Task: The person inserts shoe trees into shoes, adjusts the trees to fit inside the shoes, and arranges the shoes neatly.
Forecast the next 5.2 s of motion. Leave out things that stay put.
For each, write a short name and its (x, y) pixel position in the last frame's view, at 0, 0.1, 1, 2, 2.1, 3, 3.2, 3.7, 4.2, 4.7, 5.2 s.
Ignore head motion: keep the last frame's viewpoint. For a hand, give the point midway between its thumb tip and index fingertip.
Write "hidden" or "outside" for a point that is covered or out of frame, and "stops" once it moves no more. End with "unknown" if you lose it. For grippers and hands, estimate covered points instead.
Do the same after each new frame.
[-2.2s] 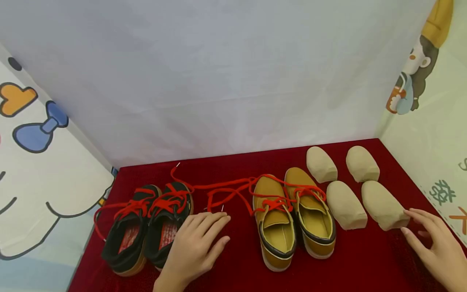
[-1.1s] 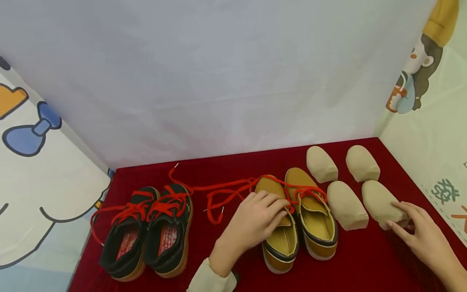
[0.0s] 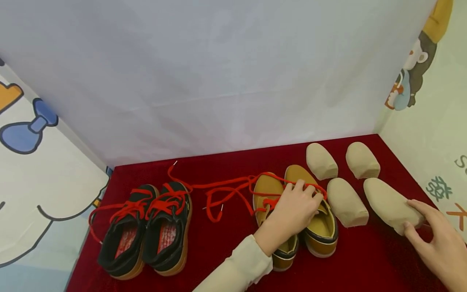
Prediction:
beige shoe tree: (391, 206) (390, 209) (367, 228) (333, 224) (329, 223) (320, 214) (318, 213) (320, 213) (319, 213) (318, 212) (315, 209)
left hand: (309, 201) (310, 200) (305, 196) (307, 194) (307, 194) (305, 193) (305, 194) (307, 192) (306, 200) stops
right hand: (394, 206) (395, 207) (377, 220) (336, 217) (332, 216) (311, 206) (308, 205) (321, 204) (323, 205) (320, 205) (317, 204)

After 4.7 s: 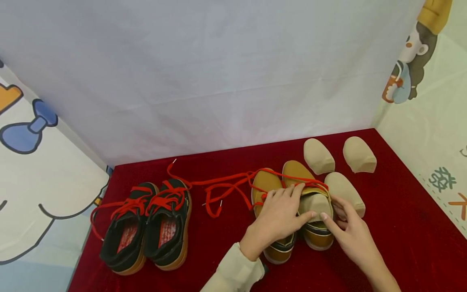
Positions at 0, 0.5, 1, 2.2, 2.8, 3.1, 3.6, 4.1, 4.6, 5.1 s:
left hand: (302, 195) (301, 195) (301, 195) (299, 198) (298, 195) (294, 195) (298, 196) (298, 201) (288, 207) (282, 207)
right hand: (318, 199) (315, 198) (315, 197) (311, 193) (307, 193) (307, 195) (306, 193) (310, 191) (321, 196) (331, 203)

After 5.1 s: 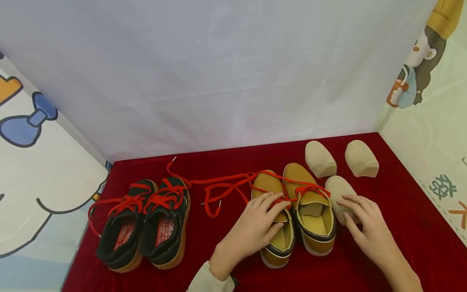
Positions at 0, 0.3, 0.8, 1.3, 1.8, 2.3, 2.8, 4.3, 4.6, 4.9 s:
beige shoe tree: (342, 197) (343, 199) (344, 200) (345, 200) (348, 202) (353, 206) (358, 210) (354, 217) (347, 220) (337, 222)
left hand: (281, 210) (278, 209) (276, 209) (276, 206) (276, 204) (276, 203) stops
right hand: (332, 207) (336, 206) (340, 207) (342, 207) (343, 206) (350, 206) (355, 209) (353, 218) (348, 221) (340, 222)

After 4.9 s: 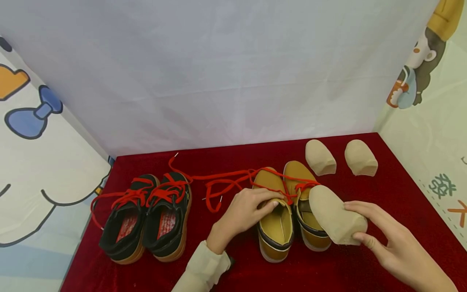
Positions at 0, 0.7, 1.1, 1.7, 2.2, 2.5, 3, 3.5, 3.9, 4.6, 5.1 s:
beige shoe tree: (336, 215) (327, 218) (324, 220) (312, 229) (308, 235) (305, 239) (297, 243) (291, 240) (285, 236) (281, 230) (279, 228)
right hand: (339, 218) (329, 222) (327, 224) (316, 231) (313, 237) (310, 239) (300, 241) (294, 236) (287, 231) (281, 224) (278, 221)

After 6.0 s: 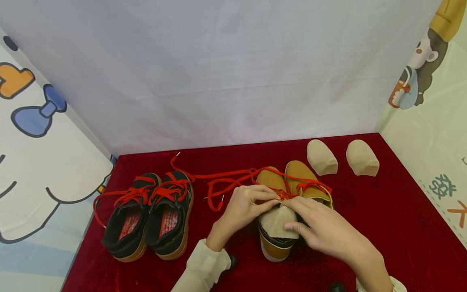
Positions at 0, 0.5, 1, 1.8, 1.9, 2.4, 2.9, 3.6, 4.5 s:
left hand: (273, 198) (272, 198) (265, 199) (268, 208) stops

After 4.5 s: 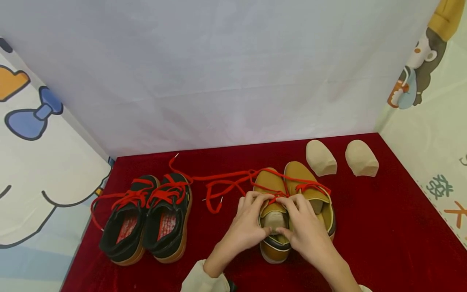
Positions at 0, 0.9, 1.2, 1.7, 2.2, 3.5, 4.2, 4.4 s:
right hand: (271, 212) (271, 207) (271, 207) (270, 205) (272, 203) (271, 201) (277, 194) (286, 188)

